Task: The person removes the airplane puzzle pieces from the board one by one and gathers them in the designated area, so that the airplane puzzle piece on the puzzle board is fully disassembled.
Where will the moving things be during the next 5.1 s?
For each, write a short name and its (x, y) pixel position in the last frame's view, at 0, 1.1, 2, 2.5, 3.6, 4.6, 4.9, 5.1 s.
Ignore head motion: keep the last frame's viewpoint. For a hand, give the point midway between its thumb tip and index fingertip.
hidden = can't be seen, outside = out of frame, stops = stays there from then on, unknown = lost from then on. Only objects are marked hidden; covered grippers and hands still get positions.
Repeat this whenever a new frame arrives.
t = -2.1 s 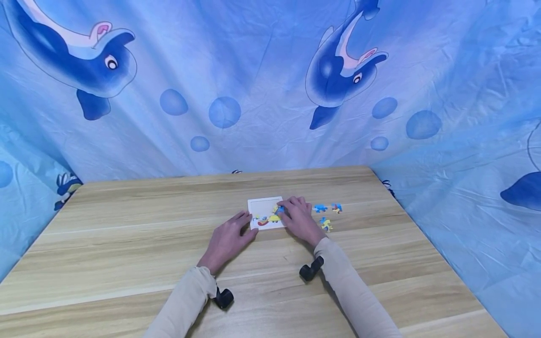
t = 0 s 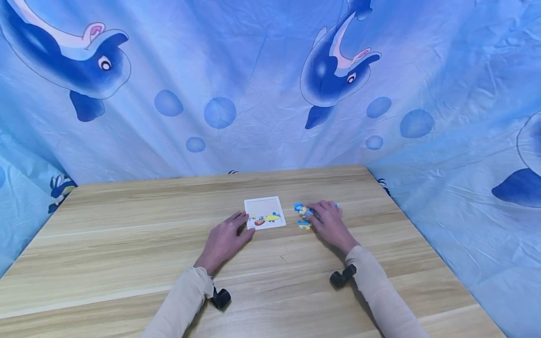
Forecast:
blue and yellow puzzle piece: (305, 212) (326, 215) (337, 221) stops
right hand: (302, 213) (324, 215) (336, 220) (337, 221) (336, 221) (333, 218) (321, 215) (311, 214)

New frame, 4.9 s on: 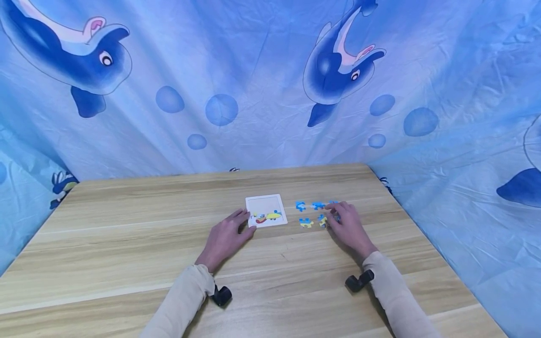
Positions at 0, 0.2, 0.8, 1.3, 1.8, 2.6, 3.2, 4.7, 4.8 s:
right hand: (323, 214) (313, 212) (287, 212) (270, 214) (257, 217) (250, 219) stops

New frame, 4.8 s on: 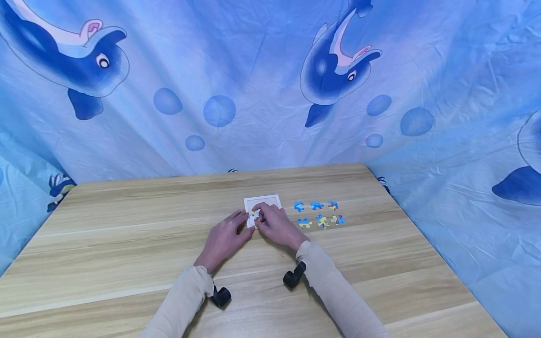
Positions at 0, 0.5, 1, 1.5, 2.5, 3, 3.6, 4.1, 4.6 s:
white and red corner puzzle piece: (253, 220) (254, 219) (258, 218) (270, 220) (289, 226) (298, 230) (306, 235) (310, 240) (311, 242)
right hand: (248, 218) (248, 218) (252, 217) (264, 220) (284, 227) (294, 231) (302, 237) (306, 241) (307, 243)

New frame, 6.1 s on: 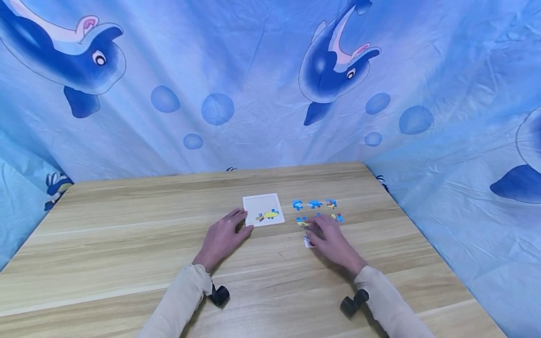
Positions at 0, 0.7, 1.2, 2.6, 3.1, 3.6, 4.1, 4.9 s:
right hand: (302, 230) (283, 222) (272, 219) (256, 219) stops

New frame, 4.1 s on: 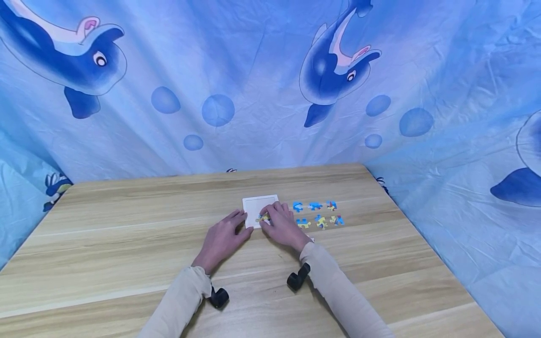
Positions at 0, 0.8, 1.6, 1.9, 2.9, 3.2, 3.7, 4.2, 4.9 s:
yellow, red and white puzzle piece: (264, 219) (263, 218) (263, 217) (264, 218) (274, 219) (279, 221) (288, 224) (297, 228) (308, 231)
right hand: (255, 221) (255, 220) (255, 219) (256, 220) (267, 221) (272, 223) (281, 226) (291, 230) (305, 233)

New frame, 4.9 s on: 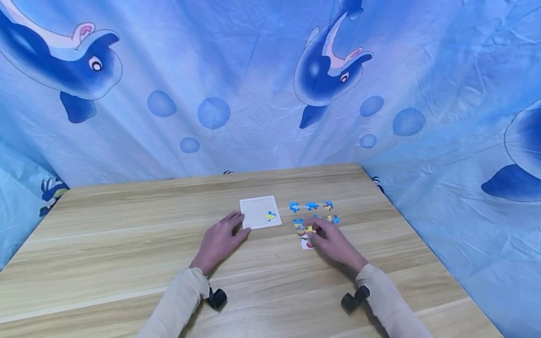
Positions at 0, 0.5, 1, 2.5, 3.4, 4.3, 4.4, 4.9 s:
yellow, red and white puzzle piece: (305, 231) (315, 233) (321, 235) (324, 238) (324, 239) (323, 243) (323, 243) hidden
right hand: (302, 233) (310, 234) (315, 236) (321, 238) (322, 240) (309, 226) (306, 225) (294, 222)

